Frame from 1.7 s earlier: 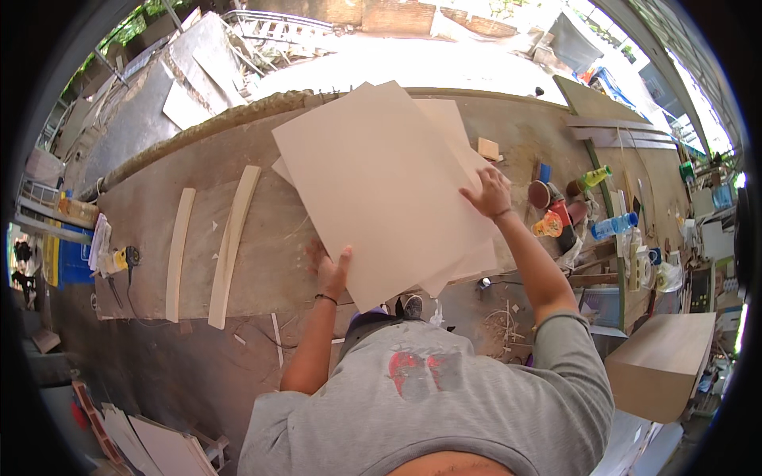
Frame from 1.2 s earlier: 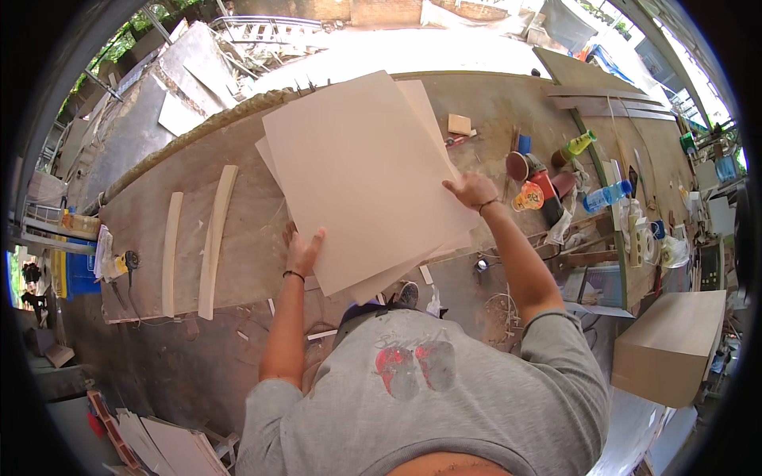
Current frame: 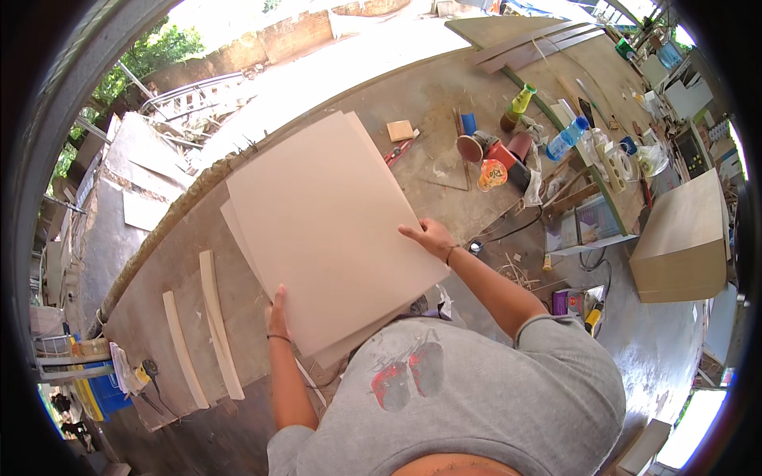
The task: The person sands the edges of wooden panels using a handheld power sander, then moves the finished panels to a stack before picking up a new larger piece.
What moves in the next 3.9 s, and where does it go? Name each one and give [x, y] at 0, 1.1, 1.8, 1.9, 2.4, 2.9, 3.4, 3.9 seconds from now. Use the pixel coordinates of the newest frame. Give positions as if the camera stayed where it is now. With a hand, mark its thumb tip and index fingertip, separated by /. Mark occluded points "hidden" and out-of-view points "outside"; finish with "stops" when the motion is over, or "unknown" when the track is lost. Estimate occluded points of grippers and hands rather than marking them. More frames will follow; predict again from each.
stack of small square wooden panels: [327, 232] [338, 243] [329, 245] [324, 248] [291, 269] [304, 425] outside outside
left hand: [281, 286]/[288, 288] [268, 287]/[284, 285] [273, 282]/[294, 275] [275, 283]/[290, 284] [277, 345]/[275, 339] [398, 457]/[381, 454] outside outside
right hand: [403, 230]/[413, 231] [425, 234]/[429, 249] [410, 197]/[401, 212] [407, 200]/[397, 214] [375, 187]/[358, 206] [323, 296]/[325, 309] [330, 430]/[335, 429] outside

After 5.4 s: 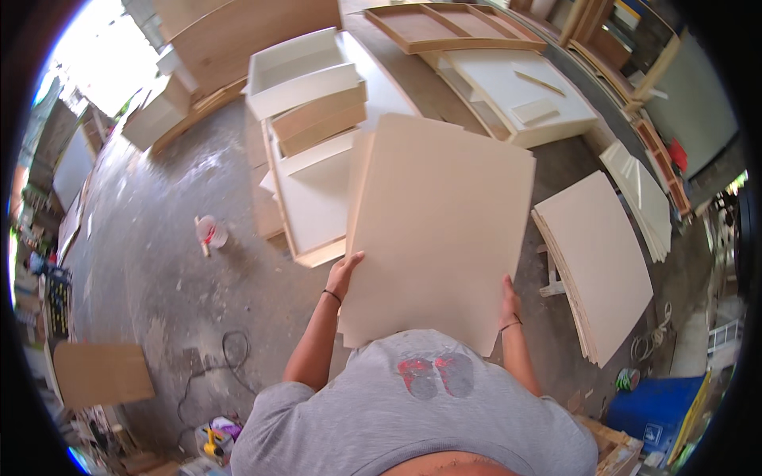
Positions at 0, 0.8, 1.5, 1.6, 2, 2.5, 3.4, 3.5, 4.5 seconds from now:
stack of small square wooden panels: [438, 232] [427, 168] [419, 163] [418, 165] [418, 167] [408, 142] stops
left hand: [359, 253]/[365, 261] [384, 184]/[385, 204] [383, 180]/[379, 199] [381, 185]/[372, 203] [385, 194]/[366, 207] [421, 174]/[432, 191] [501, 292]/[516, 274] [498, 293]/[510, 276] [455, 258]/[461, 242]
right hand: [505, 274]/[492, 278] [487, 194]/[476, 209] [473, 194]/[459, 203] [472, 196]/[458, 206] [463, 201]/[456, 215] [425, 174]/[431, 165] [475, 209]/[482, 190] [439, 241]/[451, 204] [466, 409]/[457, 398]

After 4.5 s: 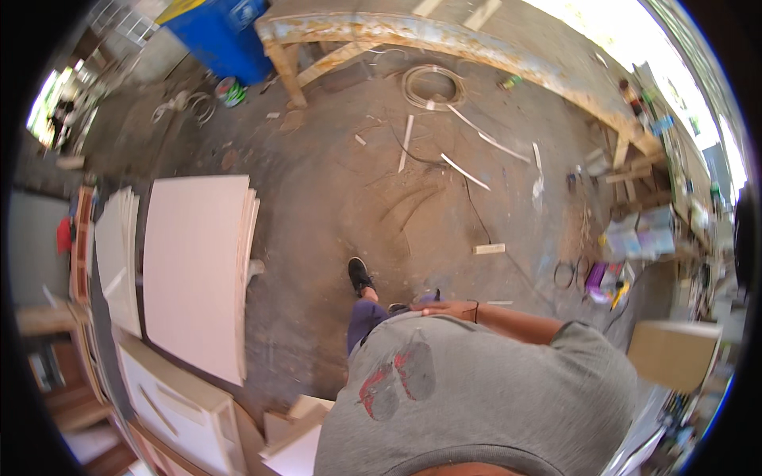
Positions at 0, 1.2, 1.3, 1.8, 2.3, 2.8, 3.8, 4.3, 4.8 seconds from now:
pale wooden strip: [429, 6] [429, 6] [429, 6] [430, 3] outside stops
pale wooden strip with dark streak: [482, 13] [482, 13] [482, 13] [481, 10] [527, 21] [527, 26] hidden hidden hidden
left hand: [340, 385]/[324, 385] [378, 97]/[359, 98] [393, 67]/[375, 64] [421, 29]/[406, 18] [413, 20]/[398, 15] [404, 75]/[385, 76] [313, 152]/[334, 160] [280, 184]/[299, 186] [271, 219]/[284, 213]
right hand: [428, 296]/[424, 294] [489, 121]/[496, 130] [478, 89]/[486, 98] [455, 39]/[472, 35] [523, 54]/[530, 46] [519, 52]/[528, 48] [322, 40]/[322, 45] [249, 71]/[251, 75] [189, 139]/[193, 142]

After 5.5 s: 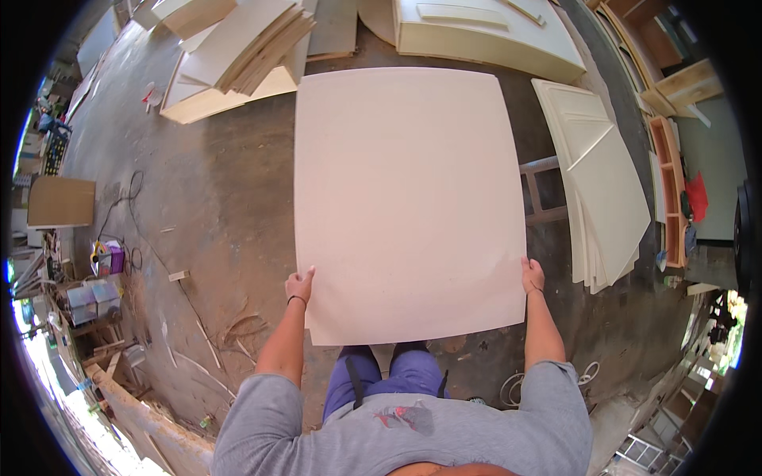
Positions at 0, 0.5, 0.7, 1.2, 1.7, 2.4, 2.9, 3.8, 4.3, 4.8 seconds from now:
stack of large pale panels: [408, 202] [412, 197] [404, 197] [405, 197] [407, 205] [396, 222] [390, 229] [356, 246] [206, 305] [150, 386]
left hand: [314, 267]/[300, 277] [311, 263]/[298, 278] [310, 264]/[297, 281] [311, 261]/[302, 275] [297, 267]/[289, 280] [300, 284]/[295, 297] [305, 283]/[302, 303] [285, 324]/[291, 337] [231, 413]/[246, 408] [231, 459]/[244, 457]
right hand: [522, 257]/[528, 261] [515, 250]/[524, 258] [512, 250]/[522, 260] [511, 252]/[523, 263] [513, 263]/[516, 274] [527, 244]/[511, 255] [520, 230]/[510, 241] [514, 204]/[512, 211] [376, 168]/[380, 166] [147, 248]/[163, 235]

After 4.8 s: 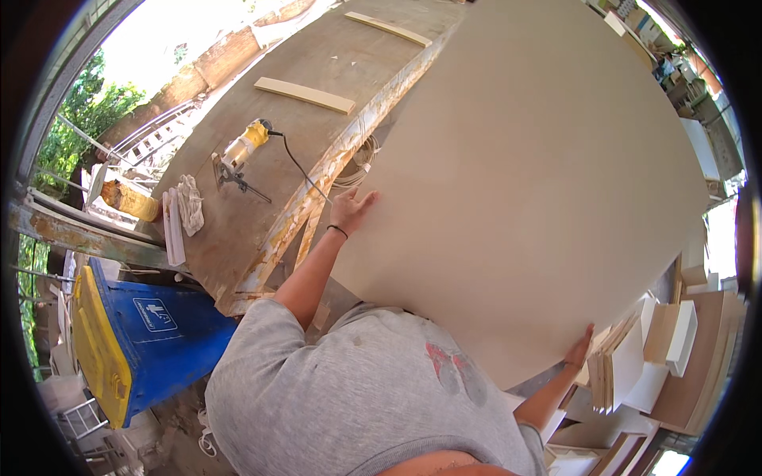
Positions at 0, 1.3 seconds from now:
stack of large pale panels: [524, 196] [407, 85]
left hand: [379, 196]/[363, 199] [320, 123]/[307, 151]
right hand: [592, 326]/[583, 320] [502, 108]/[503, 129]

